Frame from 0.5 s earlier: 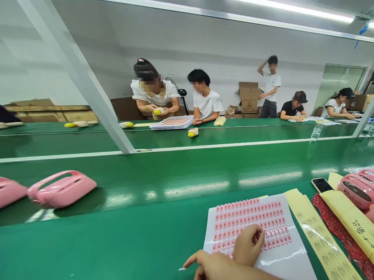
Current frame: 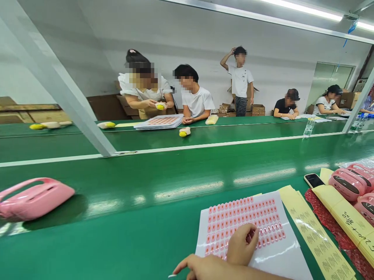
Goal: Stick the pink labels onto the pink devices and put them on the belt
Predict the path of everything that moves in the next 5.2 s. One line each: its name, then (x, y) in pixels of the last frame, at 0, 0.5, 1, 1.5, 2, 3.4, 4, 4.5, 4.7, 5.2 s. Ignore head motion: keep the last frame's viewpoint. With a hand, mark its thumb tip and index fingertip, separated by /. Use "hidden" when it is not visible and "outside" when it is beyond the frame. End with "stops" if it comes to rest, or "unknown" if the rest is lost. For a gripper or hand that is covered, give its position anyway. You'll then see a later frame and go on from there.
left hand: (255, 229)/(258, 237) (255, 230)/(258, 238) (256, 232)/(259, 239) (256, 232)/(259, 239) (256, 233)/(259, 239) (257, 235)/(262, 238) stops

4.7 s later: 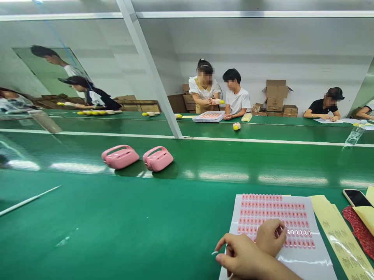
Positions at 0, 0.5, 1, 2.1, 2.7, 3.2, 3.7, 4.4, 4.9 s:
pink device with handle: (158, 159) (158, 159) (158, 159) (166, 160) (188, 217) outside (278, 228) (275, 202) (281, 210)
yellow sticker sheet: (343, 238) (343, 238) (343, 238) (343, 238) (343, 238) (343, 238) (343, 238) (343, 238) (349, 248)
left hand: (283, 231)/(286, 236) (283, 232)/(286, 236) (265, 201)/(266, 203) (163, 154)/(162, 155) (206, 204)/(207, 211) (274, 250)/(276, 239) (240, 221)/(249, 206) (237, 209)/(250, 188) (245, 208)/(259, 197)
right hand: (217, 261)/(211, 255) (216, 262)/(212, 254) (262, 203)/(265, 191) (256, 212)/(262, 201) (239, 236)/(255, 185) outside/(281, 205) (327, 211)/(327, 214) (324, 211)/(327, 216) (333, 221)/(332, 208)

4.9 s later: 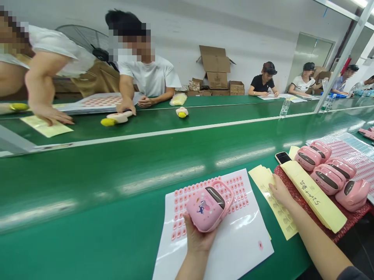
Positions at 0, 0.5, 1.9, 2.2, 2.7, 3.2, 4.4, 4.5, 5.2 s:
pink device with handle: (209, 206) (202, 211) (194, 215) (189, 217) (180, 225) (164, 257) hidden hidden outside
yellow sticker sheet: (275, 202) (270, 215) (261, 226) stops
left hand: (183, 213)/(198, 196) (173, 221)/(192, 197) (177, 220)/(189, 202) (182, 218)/(186, 202) (174, 214)/(182, 196) (182, 222)/(186, 208) (203, 224)/(200, 207) stops
right hand: (270, 185)/(270, 174) (272, 204)/(274, 188) (258, 185)/(257, 188) (256, 182)/(258, 182) (254, 180)/(255, 178) (254, 180)/(258, 186) (221, 224)/(223, 225) (220, 225)/(222, 225) (218, 220)/(216, 226)

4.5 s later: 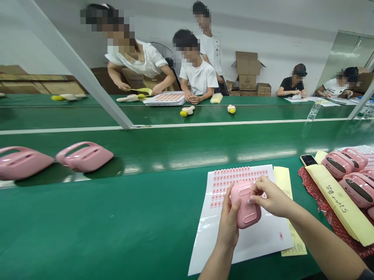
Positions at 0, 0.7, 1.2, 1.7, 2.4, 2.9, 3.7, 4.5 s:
pink device with handle: (245, 204) (243, 203) (230, 212) (223, 204) (227, 203) stops
small pink oval label: hidden hidden hidden (241, 191) (238, 196) stops
left hand: (238, 195)/(234, 184) (237, 194)/(233, 184) (210, 212)/(221, 197) (209, 202)/(220, 190) (215, 204)/(225, 191) (215, 202)/(224, 189) (215, 205)/(226, 191) (215, 203)/(223, 191)
right hand: (250, 200)/(252, 200) (250, 196)/(249, 199) (250, 170)/(244, 162) (242, 187)/(245, 176) (242, 196)/(242, 189) (239, 196)/(242, 185) (241, 198)/(235, 190) (240, 198)/(243, 184)

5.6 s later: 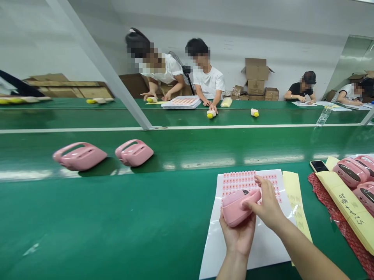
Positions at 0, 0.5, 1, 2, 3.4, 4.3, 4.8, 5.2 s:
pink device with handle: (239, 207) (226, 213) (227, 213) (257, 226) (265, 218) (260, 195) (263, 140) (268, 140)
small pink oval label: (244, 205) (233, 210) hidden hidden hidden hidden hidden hidden
small pink oval label: hidden hidden (251, 174) (253, 213) (262, 214) (254, 202) hidden hidden
left hand: (231, 205)/(239, 192) (214, 213)/(223, 199) (223, 215)/(215, 198) (253, 242)/(245, 209) (261, 246)/(261, 217) unknown
right hand: (247, 204)/(251, 179) (257, 174)/(250, 162) (252, 172)/(255, 158) (255, 214)/(251, 187) (256, 197)/(253, 175) (260, 181)/(258, 161) (269, 139)/(271, 127) (272, 144)/(278, 132)

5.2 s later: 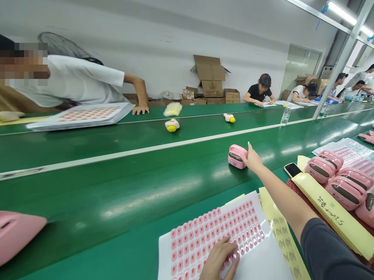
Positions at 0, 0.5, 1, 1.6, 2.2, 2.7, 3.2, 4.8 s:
pink device with handle: (238, 156) (257, 156) stops
yellow sticker sheet: (282, 236) (282, 236) (282, 236) (278, 226) (276, 226) (275, 222) (273, 219) (281, 221)
right hand: (244, 158)/(248, 142) (273, 208)/(274, 186) (273, 205)/(276, 186) (277, 199)/(278, 184) (278, 199)/(278, 185) (277, 200)/(277, 185) (275, 202)/(274, 188) (251, 209)/(257, 183)

